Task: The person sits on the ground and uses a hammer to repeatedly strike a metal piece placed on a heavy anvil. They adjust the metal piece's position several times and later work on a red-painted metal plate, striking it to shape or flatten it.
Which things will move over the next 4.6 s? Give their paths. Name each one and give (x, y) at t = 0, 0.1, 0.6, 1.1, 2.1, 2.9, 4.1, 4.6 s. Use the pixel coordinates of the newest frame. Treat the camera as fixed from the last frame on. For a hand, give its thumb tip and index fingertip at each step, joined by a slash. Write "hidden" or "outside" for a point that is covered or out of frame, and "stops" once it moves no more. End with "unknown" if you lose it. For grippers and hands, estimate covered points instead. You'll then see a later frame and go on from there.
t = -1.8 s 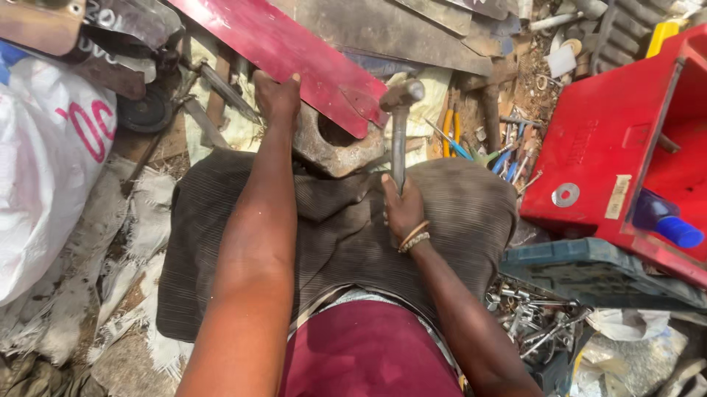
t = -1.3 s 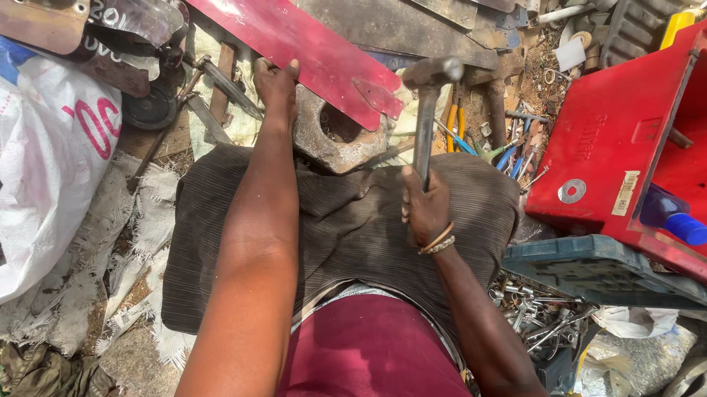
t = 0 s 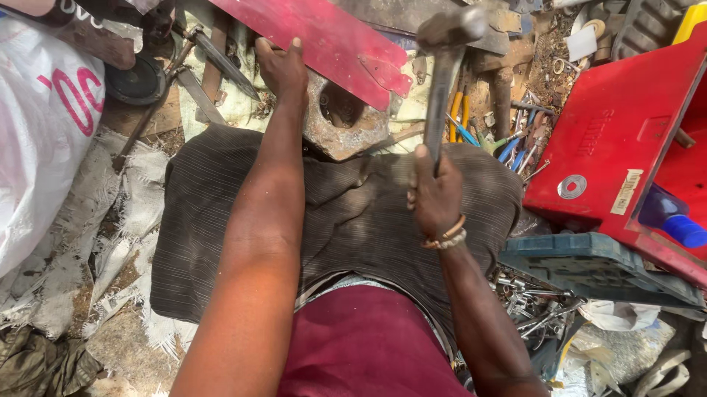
steel hammer: (441, 86) (540, 82) (450, 89) (417, 158) (392, 187) (420, 86) (424, 98) (404, 131)
red fan blade: (309, 35) (311, 43) (312, 41) (309, 48) (314, 50) (314, 50) (324, 61) (311, 65)
left hand: (303, 48)/(285, 55) (303, 49)/(285, 57) (303, 52)/(287, 60) (302, 65)/(286, 71) (304, 56)/(264, 47) (302, 55)/(261, 52) (299, 60)/(259, 56) (297, 57)/(266, 56)
right hand: (426, 155)/(422, 169) (481, 151)/(473, 157) (429, 169)/(427, 182) (400, 196)/(401, 214) (395, 211)/(390, 227) (414, 161)/(416, 178) (423, 167)/(421, 187) (401, 161)/(402, 182)

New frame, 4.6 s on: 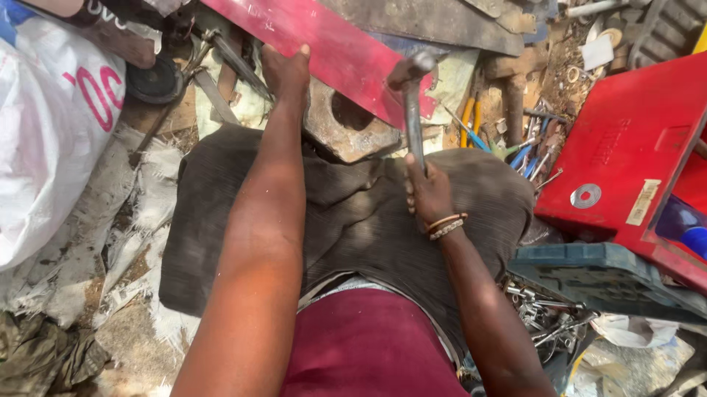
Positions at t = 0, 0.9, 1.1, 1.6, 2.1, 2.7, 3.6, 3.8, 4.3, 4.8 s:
steel hammer: (413, 116) (379, 199) (379, 199) (379, 199) (379, 199) (379, 199) (379, 199) (373, 207) (386, 196) (420, 182)
red fan blade: (318, 44) (311, 27) (310, 26) (324, 15) (346, 12) (335, 16) (329, 12) (329, 19) stops
steel chisel: (239, 64) (232, 46) (230, 57) (243, 51) (258, 49) (250, 44) (378, 10) (391, 8) (391, 8) (404, 17)
left hand: (304, 35)/(272, 33) (228, 39)/(220, 51) (216, 42)/(223, 48) (237, 40)/(249, 51) (247, 37)/(254, 49) (242, 36)/(251, 44) (377, 30)/outside (393, 29)/(378, 3) (385, 28)/(371, 4) (391, 43)/(385, 27)
right hand: (409, 147)/(409, 169) (404, 175)/(421, 148) (426, 124)/(434, 78) (412, 96)/(414, 79) (405, 80)/(403, 54) (362, 97)/(363, 32) (383, 109)/(411, 74) (375, 168)/(397, 148) (376, 201)/(380, 163) (412, 157)/(407, 157)

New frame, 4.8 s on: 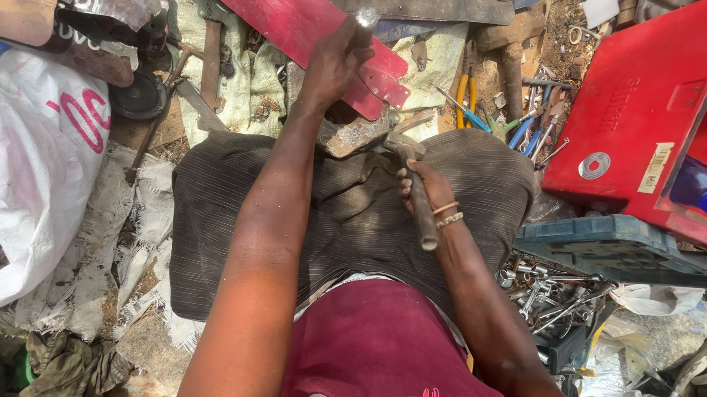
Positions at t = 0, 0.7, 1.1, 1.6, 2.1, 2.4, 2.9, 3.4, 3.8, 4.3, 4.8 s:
steel hammer: (416, 187) (442, 56) (417, 62) (541, 4) (444, 155) (416, 178) (406, 191) (387, 243) stops
red fan blade: (306, 33) (306, 33) (306, 33) (306, 33) (306, 33) (306, 33) (316, 30) (383, 63) (276, 139) (301, 132) (381, 181)
steel chisel: (361, 33) (365, 40) (358, 34) (360, 32) (224, 40) (231, 71) (240, 117) stops
left hand: (370, 48)/(361, 34) (369, 50)/(364, 25) (363, 50)/(357, 36) (369, 51)/(358, 34) (249, 51)/(248, 61) (222, 68)/(181, 63) (318, 47)/(306, 49) (358, 62)/(345, 66) (442, 148)/(391, 133) (458, 140)/(407, 161) (424, 166)/(381, 144)
right hand: (407, 161)/(403, 161) (431, 82)/(474, 17) (408, 73)/(430, 22) (497, 11)/outside (436, 143)/(438, 129) (403, 160)/(404, 158) (389, 177)/(421, 145) (442, 176)/(441, 155) (449, 210)/(446, 209) (457, 160)/(440, 147) (504, 184)/(437, 162)

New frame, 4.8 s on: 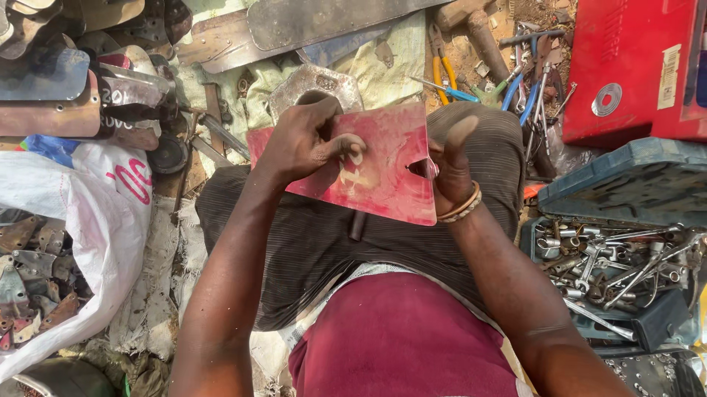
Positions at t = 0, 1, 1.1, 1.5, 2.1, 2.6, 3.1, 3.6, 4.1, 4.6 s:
red fan blade: (342, 163) (324, 144) (288, 138) (322, 149) (323, 133) (233, 114) (49, 58) stops
small red metal bracket: hidden hidden hidden hidden hidden (482, 113) (394, 150) (375, 138) (379, 147) (367, 138)
left hand: (360, 137)/(334, 131) (355, 92)/(332, 116) (353, 89)/(321, 116) (345, 83)/(333, 126) (330, 73)/(318, 117) (291, 64)/(261, 100) unknown
right hand: (448, 134)/(389, 133) (433, 134)/(400, 123) (438, 128)/(431, 114) (443, 124)/(415, 119) (448, 126)/(439, 113) (484, 117)/(490, 104) (396, 163)/(405, 130) (376, 143)/(388, 118) (383, 146)/(374, 127) (364, 153)/(373, 137)

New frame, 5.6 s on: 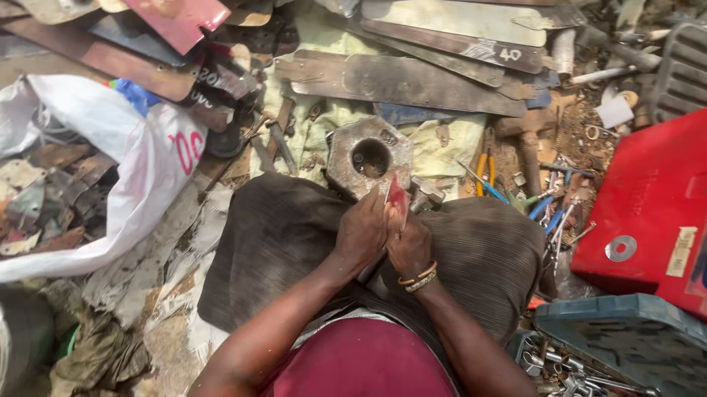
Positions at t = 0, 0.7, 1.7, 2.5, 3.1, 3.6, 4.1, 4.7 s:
small red metal bracket: (397, 202) (391, 225) (425, 202) (391, 220) (411, 243) (396, 235) (399, 228) (382, 173)
left hand: (381, 201)/(377, 198) (319, 179)/(329, 192) outside (390, 177)/(369, 201) (459, 190)/(467, 153) (436, 200)/(453, 168) (381, 164)/(407, 169) (381, 277)/(375, 266)
right hand: (395, 209)/(393, 210) (369, 232)/(366, 216) (416, 209)/(405, 212) (410, 204)/(387, 219) (435, 208)/(411, 194) (423, 207)/(401, 209) (415, 188)/(398, 202) (365, 177)/(371, 158)

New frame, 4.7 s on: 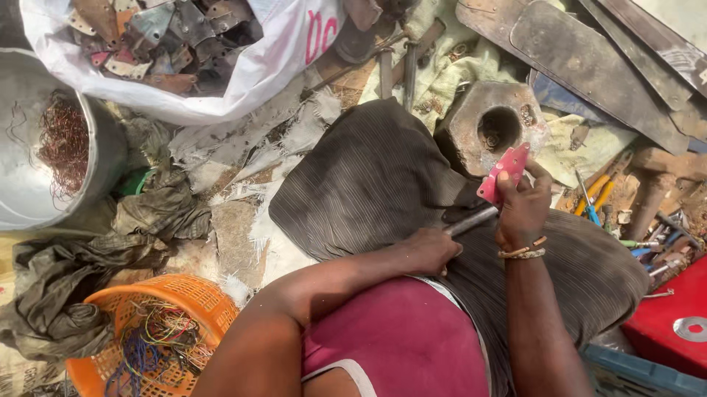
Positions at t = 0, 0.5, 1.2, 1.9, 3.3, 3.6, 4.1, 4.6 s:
steel hammer: (473, 221) (473, 221) (473, 221) (508, 218) (472, 230) (472, 230) (472, 230) (488, 235)
small red metal bracket: (504, 173) (390, 149) (235, 117) (235, 117) hidden hidden hidden hidden
white woven sack of metal brackets: (182, 50) (182, 50) (213, 72) (218, 45) stops
grey fan blade: (591, 72) (591, 72) (591, 72) (591, 72) (612, 132) (540, 128) (502, 117) (478, 105)
left hand: (449, 270)/(447, 257) (373, 208)/(363, 207) (230, 164)/(229, 157) outside (548, 82)/(538, 80) (483, 59)/(471, 62) (485, 94)/(468, 76) (472, 120)/(450, 97)
right hand: (506, 173)/(524, 157) (204, 23)/(204, 6) (268, 32)/(257, 20) (504, 226)/(502, 218) (576, 188)/(570, 190) (615, 200)/(602, 207) (529, 216)/(532, 215) (479, 231)/(510, 234)

